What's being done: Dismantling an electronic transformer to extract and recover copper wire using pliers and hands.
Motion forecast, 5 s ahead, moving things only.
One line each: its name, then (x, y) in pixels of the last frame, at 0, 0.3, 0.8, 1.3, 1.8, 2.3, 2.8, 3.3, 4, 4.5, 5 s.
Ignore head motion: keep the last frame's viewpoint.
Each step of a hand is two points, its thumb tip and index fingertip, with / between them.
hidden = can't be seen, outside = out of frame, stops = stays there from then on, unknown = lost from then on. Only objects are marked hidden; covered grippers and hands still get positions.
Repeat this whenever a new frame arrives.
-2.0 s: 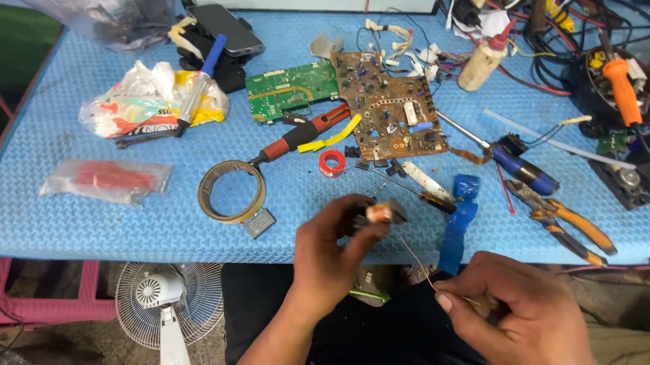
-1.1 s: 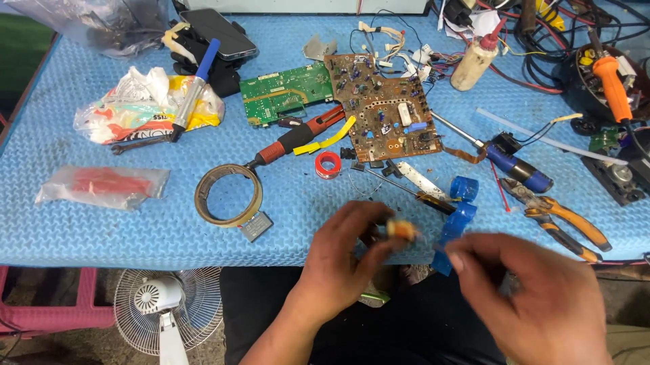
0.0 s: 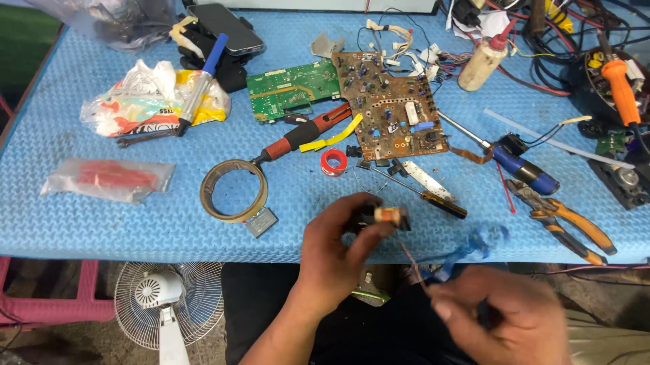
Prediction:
small copper-wound transformer: (386, 216) (391, 230) (411, 258) (377, 214) (410, 262) (382, 220) (409, 257) (378, 208) (412, 265) (387, 219) (410, 257)
strand of copper wire: (416, 270) (409, 269) (404, 266) (399, 263) (431, 257) (395, 261) (423, 250) (407, 253) (443, 259) (410, 260) (434, 251)
strip of blue tape: (465, 251) (425, 314) (377, 293) stops
left hand: (385, 225)/(378, 202) (381, 236)/(387, 217) (404, 261)/(411, 244) (369, 222)/(370, 203) (400, 261)/(408, 248) (371, 225)/(378, 210) (397, 258)/(407, 240) (372, 217)/(366, 197) (405, 273)/(408, 243) (382, 228)/(382, 208) (401, 264)/(403, 237)
right hand: (436, 301)/(436, 297) (418, 289)/(407, 257) (440, 255)/(432, 254) (408, 303)/(403, 301) (440, 248)/(429, 250) (408, 284)/(406, 283) (435, 247)/(429, 246) (423, 289)/(422, 287) (448, 242)/(446, 238) (415, 279)/(407, 246) (435, 238)/(437, 237)

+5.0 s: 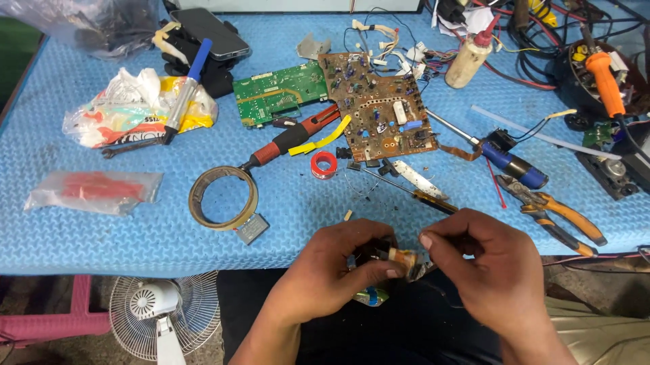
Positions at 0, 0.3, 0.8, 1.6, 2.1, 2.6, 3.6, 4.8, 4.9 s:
small copper-wound transformer: (402, 260) (374, 213) (389, 230) (377, 218) (403, 254) (368, 212) (380, 221) (392, 234) (398, 243)
strand of copper wire: (428, 251) (391, 265) (407, 292) (401, 277) (425, 247) (383, 263) (398, 275) (411, 308) (420, 303)
left hand: (394, 268)/(396, 240) (370, 224)/(366, 204) (387, 244)/(378, 214) (376, 234)/(365, 204) (395, 262)/(395, 236) (365, 225)/(360, 201) (379, 237)/(371, 206) (388, 249)/(380, 213) (391, 255)/(387, 220)
right hand: (428, 239)/(430, 238) (400, 305)/(399, 301) (399, 265)/(392, 258) (418, 284)/(398, 249) (424, 226)/(419, 229) (395, 311)/(381, 274) (412, 282)/(393, 265) (405, 262)/(396, 262) (401, 261)/(394, 262)

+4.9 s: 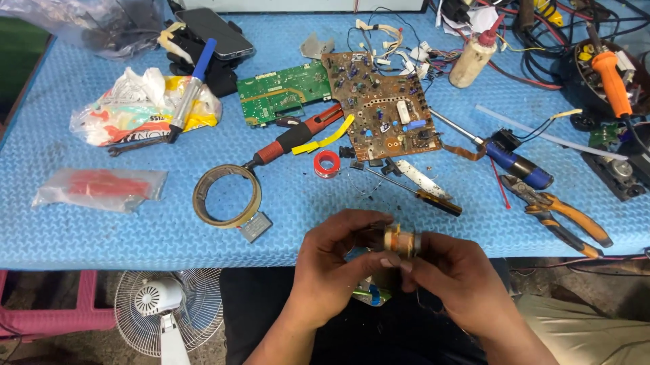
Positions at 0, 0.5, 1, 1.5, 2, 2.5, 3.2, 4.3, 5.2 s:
small copper-wound transformer: (399, 242) (375, 215) (397, 245) (377, 216) (399, 252) (364, 212) (407, 250) (403, 259) (395, 238)
strand of copper wire: (421, 303) (395, 270) (391, 269) (388, 268) (384, 267) (379, 267) (430, 241) (415, 242) hidden
left hand: (392, 254)/(388, 219) (374, 230)/(365, 201) (390, 253)/(390, 226) (376, 233)/(367, 201) (387, 256)/(389, 230) (356, 223)/(354, 197) (404, 262)/(395, 231) (393, 266)/(395, 238) (384, 249)/(382, 216)
right hand: (403, 260)/(396, 261) (410, 308)/(412, 309) (406, 262)/(408, 276) (392, 317)/(393, 316) (414, 232)/(410, 245) (392, 281)/(396, 289) (440, 232)/(440, 234) (425, 233)/(419, 238) (391, 259)/(382, 249)

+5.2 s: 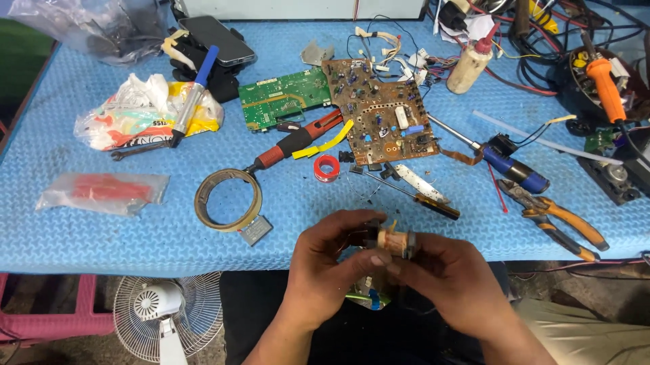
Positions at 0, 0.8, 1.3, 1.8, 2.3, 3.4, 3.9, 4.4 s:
small copper-wound transformer: (393, 241) (380, 231) (405, 266) (381, 227) (407, 265) (401, 261) (403, 262) (400, 242)
strand of copper wire: hidden (402, 302) (419, 239) (394, 265) (419, 235) (412, 234) (409, 241) (434, 253)
left hand: (383, 252)/(380, 220) (375, 247)/(368, 210) (396, 269)/(398, 238) (373, 248)/(366, 208) (397, 266)/(398, 238) (388, 263)/(395, 238) (386, 274)/(393, 237) (389, 261)/(389, 221)
right hand: (390, 263)/(381, 253) (390, 276)/(379, 261) (443, 231)/(443, 227) (405, 283)/(387, 261) (441, 222)/(441, 222) (423, 231)/(419, 230) (424, 237)/(423, 232) (418, 258)/(413, 224)

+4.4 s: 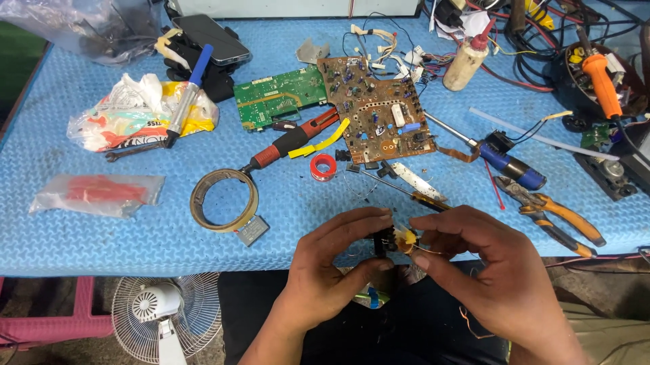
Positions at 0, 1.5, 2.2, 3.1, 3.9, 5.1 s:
small copper-wound transformer: (398, 241) (392, 239) (374, 217) (368, 211) (370, 211) (381, 217)
strand of copper wire: (433, 252) (455, 321) (453, 306) (436, 291) (433, 295) (416, 296)
flat metal blade: (416, 181) (416, 181) (416, 181) (407, 176) (431, 169) (397, 212)
scrap of yellow tape: (405, 235) hidden (417, 158) stops
left hand: (387, 261)/(387, 220) (403, 258)/(395, 212) (390, 242)/(370, 196) (375, 231)/(366, 188) (381, 233)/(367, 187) (391, 237)/(370, 196)
right hand: (417, 258)/(412, 223) (407, 228)/(405, 220) (459, 183)/(454, 173) (427, 190)/(431, 175) (456, 179)/(445, 164) (409, 236)/(402, 209)

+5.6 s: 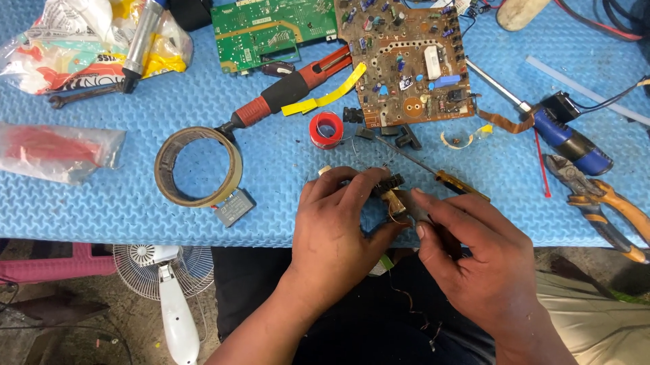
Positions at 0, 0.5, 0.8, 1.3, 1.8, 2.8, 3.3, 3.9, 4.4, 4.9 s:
right hand: (423, 224)/(417, 195) (423, 226)/(416, 195) (424, 231)/(410, 190) (428, 237)/(405, 194) (427, 239)/(407, 193) (427, 228)/(415, 190) (425, 229)/(410, 190) (428, 230)/(403, 195) (429, 233)/(402, 196) (433, 230)/(408, 196)

